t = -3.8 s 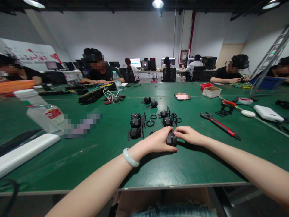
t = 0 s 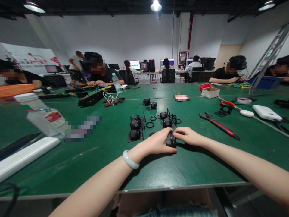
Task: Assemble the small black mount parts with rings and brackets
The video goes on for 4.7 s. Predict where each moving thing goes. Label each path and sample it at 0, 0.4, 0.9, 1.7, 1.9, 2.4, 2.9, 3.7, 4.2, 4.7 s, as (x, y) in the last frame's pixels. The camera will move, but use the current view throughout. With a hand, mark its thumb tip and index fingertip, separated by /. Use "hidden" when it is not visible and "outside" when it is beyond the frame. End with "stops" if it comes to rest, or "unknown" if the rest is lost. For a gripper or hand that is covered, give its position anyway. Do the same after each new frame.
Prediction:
right hand: (174, 136)/(174, 138) (177, 148)/(174, 139) (175, 141)/(174, 138) (174, 135)/(174, 138) (175, 136)/(174, 138) (176, 147)/(174, 138) (175, 142)/(173, 139) (175, 136)/(174, 138) (176, 147)/(174, 139) (175, 140)/(174, 139)

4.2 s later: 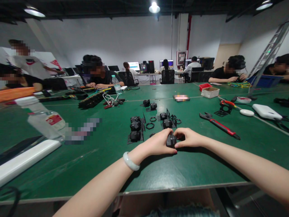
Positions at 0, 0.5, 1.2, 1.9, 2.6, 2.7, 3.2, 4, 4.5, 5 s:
right hand: (177, 148)/(175, 140) (175, 140)/(174, 139) (174, 136)/(175, 139) (176, 147)/(174, 139) (175, 143)/(174, 140) (175, 142)/(174, 140) (174, 141)/(175, 140) (174, 139)/(176, 141) stops

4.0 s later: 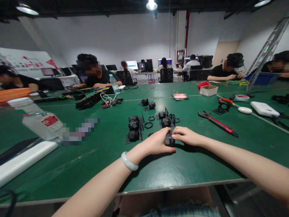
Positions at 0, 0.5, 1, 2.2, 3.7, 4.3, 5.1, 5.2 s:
black mount with bracket and ring: (170, 139) (170, 139) (170, 139) (164, 132) (162, 140) (163, 145) (165, 148) (165, 148)
red-handled adjustable wrench: (217, 123) (217, 123) (217, 123) (216, 119) (194, 134) (194, 137) stops
left hand: (176, 152)/(174, 135) (175, 152)/(174, 134) (175, 152)/(174, 135) (171, 142)/(169, 126) (163, 152)/(173, 132) (168, 154)/(175, 140) (169, 161)/(176, 142) (169, 163)/(176, 143)
right hand: (173, 138)/(174, 140) (173, 137)/(172, 139) (172, 137)/(169, 139) (210, 122)/(210, 121) (186, 146)/(193, 135) (189, 149)/(192, 137) (189, 150)/(195, 139) (189, 151)/(195, 140)

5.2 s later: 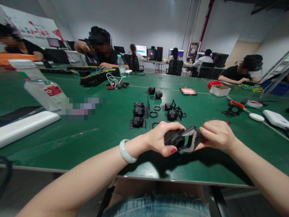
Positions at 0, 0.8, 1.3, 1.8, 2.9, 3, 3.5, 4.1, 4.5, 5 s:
black mount with bracket and ring: (174, 139) (175, 142) (174, 139) (173, 139) (172, 136) (171, 132) (166, 118) (168, 117) (175, 126) (178, 132)
red-handled adjustable wrench: (205, 135) (205, 137) (203, 138) (202, 138) (200, 140) (200, 138) (215, 118) (227, 120) (228, 123) (234, 124)
left hand: (179, 155)/(186, 136) (179, 160)/(186, 137) (178, 156)/(184, 135) (176, 155)/(184, 135) (173, 148)/(183, 129) (172, 142)/(182, 126) (168, 126)/(171, 109) (173, 125)/(171, 108) (184, 136)/(178, 120) (186, 144)/(177, 128)
right hand: (196, 147)/(204, 136) (195, 148)/(203, 139) (193, 151)/(203, 141) (192, 151)/(205, 143) (188, 152)/(194, 141) (187, 150)/(196, 140) (200, 120)/(212, 120) (212, 115)/(223, 118) (215, 118)/(221, 119) (181, 135)/(178, 130)

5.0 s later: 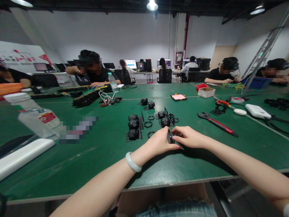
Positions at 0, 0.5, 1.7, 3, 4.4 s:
left hand: (180, 148)/(171, 135) (174, 152)/(168, 137) (169, 145)/(169, 138) (170, 145)/(167, 139) (170, 146)/(167, 139)

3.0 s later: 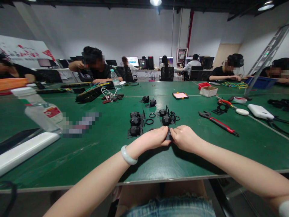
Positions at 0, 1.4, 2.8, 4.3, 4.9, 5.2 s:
black mount with bracket and ring: (169, 136) (169, 135) (169, 135) (165, 127) (162, 133) (161, 134)
red-handled adjustable wrench: (218, 122) (218, 122) (218, 122) (205, 109) (194, 123) (191, 127)
left hand: (171, 142)/(168, 136) (170, 143)/(168, 137) (170, 144)/(169, 135) (171, 138)/(173, 126) (164, 148)/(173, 130) (162, 147)/(172, 129)
right hand: (175, 138)/(173, 136) (174, 139)/(171, 134) (170, 143)/(167, 128) (197, 109)/(198, 108) (185, 128)/(189, 125) (180, 147)/(186, 130)

